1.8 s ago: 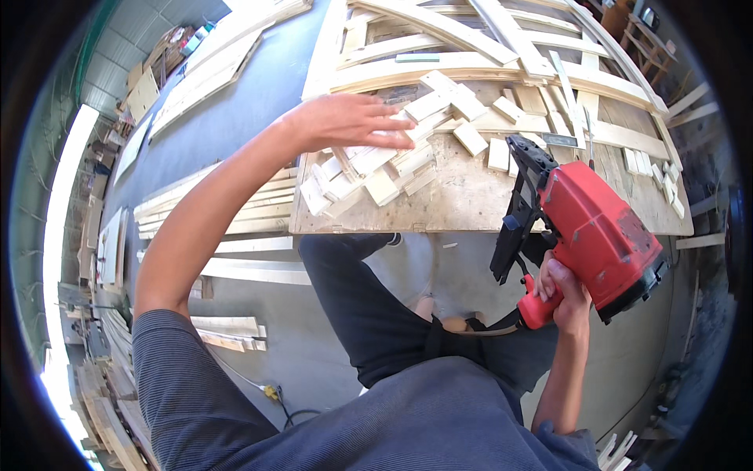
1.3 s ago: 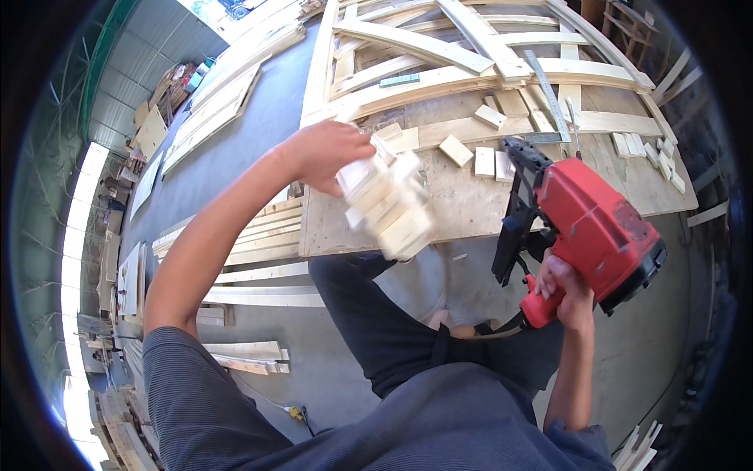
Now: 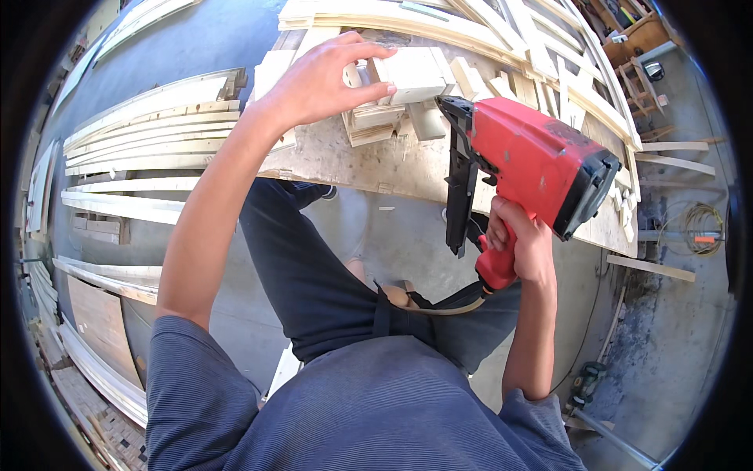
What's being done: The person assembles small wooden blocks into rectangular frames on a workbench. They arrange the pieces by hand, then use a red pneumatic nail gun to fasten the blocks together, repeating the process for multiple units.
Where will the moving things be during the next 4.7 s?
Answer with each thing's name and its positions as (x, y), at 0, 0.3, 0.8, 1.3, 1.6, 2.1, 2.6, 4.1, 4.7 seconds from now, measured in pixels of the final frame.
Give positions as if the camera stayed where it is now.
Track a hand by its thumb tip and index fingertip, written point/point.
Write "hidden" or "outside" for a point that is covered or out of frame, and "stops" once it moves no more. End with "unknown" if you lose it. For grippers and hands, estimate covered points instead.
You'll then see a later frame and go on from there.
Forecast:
red pneumatic nail gun: (520, 167) (518, 164) (518, 164) (519, 164) (519, 164) (517, 163) (518, 163) (636, 231) (650, 252)
left hand: (387, 89)/(391, 54) (387, 88)/(392, 53) (387, 87)/(390, 54) (388, 87)/(390, 56) (388, 86)/(387, 57) (388, 86)/(388, 56) (382, 70)/(386, 56) (425, 162)/(423, 146) (528, 207)/(508, 200)
right hand: (496, 197)/(497, 222) (495, 195)/(497, 221) (496, 194)/(499, 225) (493, 197)/(479, 174) (494, 197)/(478, 173) (495, 196)/(489, 213) (493, 196)/(479, 181) (624, 251)/(606, 197) (640, 274)/(639, 206)

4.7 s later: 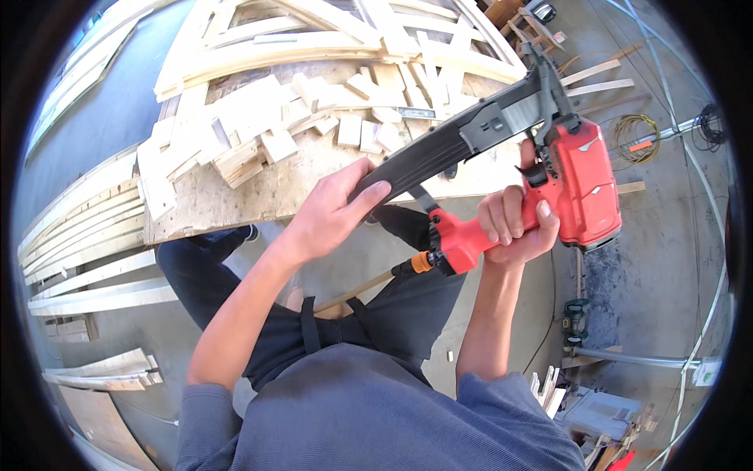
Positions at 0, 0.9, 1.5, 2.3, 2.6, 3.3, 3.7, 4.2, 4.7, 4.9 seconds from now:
red pneumatic nail gun: (547, 177) (548, 180) (527, 126) (501, 124) (426, 156) (366, 163) (367, 158) (374, 156) (366, 156) (366, 154)
left hand: (389, 186)/(376, 187) (372, 171)/(375, 181) (337, 225)/(327, 194) (368, 236)/(356, 232) (192, 173)/(176, 123) (220, 124)/(243, 109) (220, 126)/(247, 109) (219, 125)/(244, 112) (213, 117)/(243, 107) (215, 117)/(246, 109)
right hand: (545, 203)/(518, 138) (538, 214)/(496, 143) (497, 159)/(468, 84) (492, 149)/(458, 111) (407, 197)/(400, 206) (358, 212)/(370, 229) (358, 208)/(361, 221) (361, 205)/(343, 185) (358, 200)/(344, 188) (360, 199)/(368, 217)

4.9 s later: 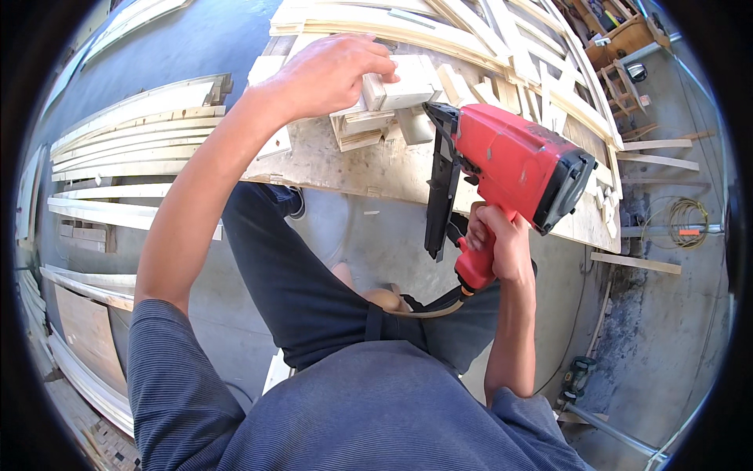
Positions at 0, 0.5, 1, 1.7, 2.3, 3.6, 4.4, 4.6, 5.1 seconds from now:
red pneumatic nail gun: (498, 168) (515, 173) (618, 196) (546, 147) (527, 132) (516, 156) (503, 174) stops
left hand: (349, 71)/(383, 76) (348, 73)/(379, 75) (350, 87)/(385, 76) (352, 90)/(383, 77) (355, 90)/(389, 74) (363, 81)/(391, 78) stops
right hand: (478, 208)/(481, 227) (489, 213)/(492, 232) (606, 205)/(601, 206) (544, 174)/(539, 177) (523, 155)/(518, 159) (498, 207)/(507, 228) (476, 221)/(477, 231) (473, 218)/(481, 237) (474, 219)/(484, 238)

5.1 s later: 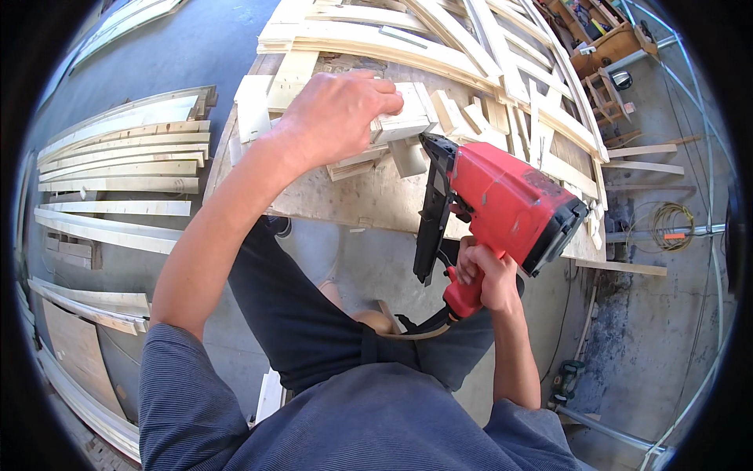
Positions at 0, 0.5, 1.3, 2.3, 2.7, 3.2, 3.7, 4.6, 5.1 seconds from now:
red pneumatic nail gun: (495, 203) (499, 203) (461, 212) (454, 211) (485, 212) (604, 238) (627, 220) (572, 186) (574, 193)
wooden block assembly: (379, 130) (380, 128) (356, 126) (353, 125) (355, 121) (381, 121) (387, 119) (408, 116) (396, 126)
left hand: (358, 111)/(388, 107) (360, 109)/(388, 107) (365, 86)/(388, 99) (378, 99)/(393, 106) (375, 90)/(390, 101) (391, 108)/(397, 88) (385, 130)/(388, 72) (379, 148)/(380, 79) (369, 146)/(386, 82)
right hand: (466, 250)/(476, 268) (473, 248)/(476, 259) (436, 261)/(441, 275) (422, 254)/(420, 264) (455, 256)/(460, 277) (587, 255)/(580, 274) (617, 216)/(614, 221) (561, 194)/(579, 196) (518, 181)/(536, 159)

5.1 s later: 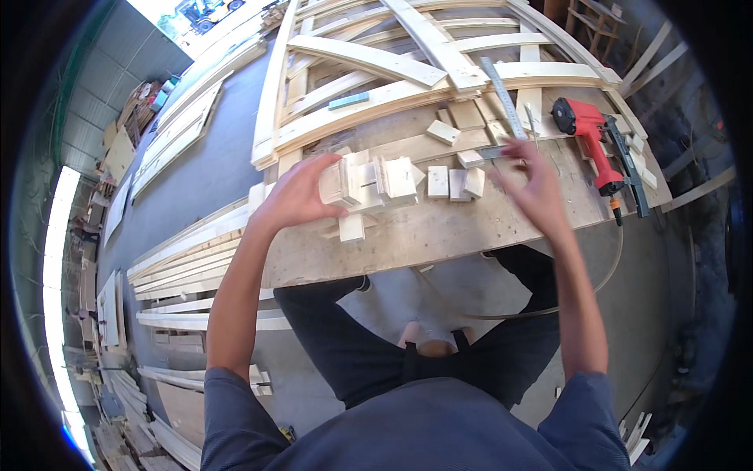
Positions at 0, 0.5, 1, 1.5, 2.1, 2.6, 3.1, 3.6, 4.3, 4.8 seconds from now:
wooden block assembly: (353, 188) (348, 200) (350, 198) (348, 196) (336, 198) (330, 200) (330, 195) (331, 192) (354, 200) (350, 193)
small wooden block: (474, 181) (474, 181) (474, 181) (474, 181) (478, 183) (412, 198) (410, 203) (415, 198) stops
left hand: (342, 213)/(335, 158) (298, 186)/(279, 147) (333, 241)/(311, 211) (335, 230)/(326, 221) (326, 244)/(316, 234) (327, 256)/(308, 238) (324, 245)/(312, 231) (321, 268)/(311, 246) (411, 188)/(404, 137) (406, 196)/(408, 145)
right hand: (492, 172)/(505, 138) (406, 226)/(425, 175) (414, 226)/(427, 179) (433, 216)/(447, 179) (467, 193)/(485, 179) (412, 215)/(424, 192) (406, 216)/(424, 199) (412, 207)/(429, 194) stops

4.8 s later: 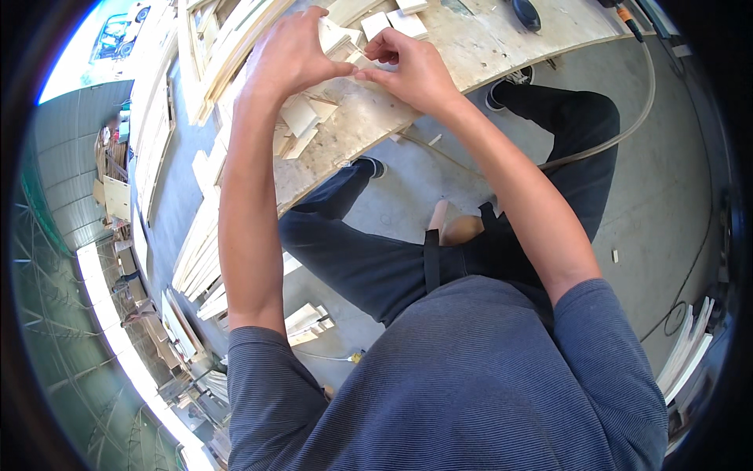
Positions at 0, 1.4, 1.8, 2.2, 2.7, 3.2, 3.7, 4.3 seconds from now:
wooden block assembly: (288, 94) (279, 102) (279, 102) (276, 107) (280, 105) (276, 106) (203, 127) (149, 124)
small wooden block: (358, 61) (360, 77) (373, 72) (372, 74) (371, 74) (369, 73) (368, 62) (372, 60)
left hand: (345, 65)/(322, 14) (184, 109)/(158, 88) (215, 231)/(214, 219) (207, 187)/(223, 176) (214, 179)/(188, 173) (253, 160)/(233, 131) (237, 184)/(223, 171) (178, 155)/(180, 159)
right hand: (358, 76)/(373, 54) (364, 89)/(366, 53) (376, 85)/(376, 46) (376, 87)/(374, 47) (376, 87)/(369, 43) (372, 87)/(367, 45) (371, 79)/(369, 42) (375, 76)/(375, 46)

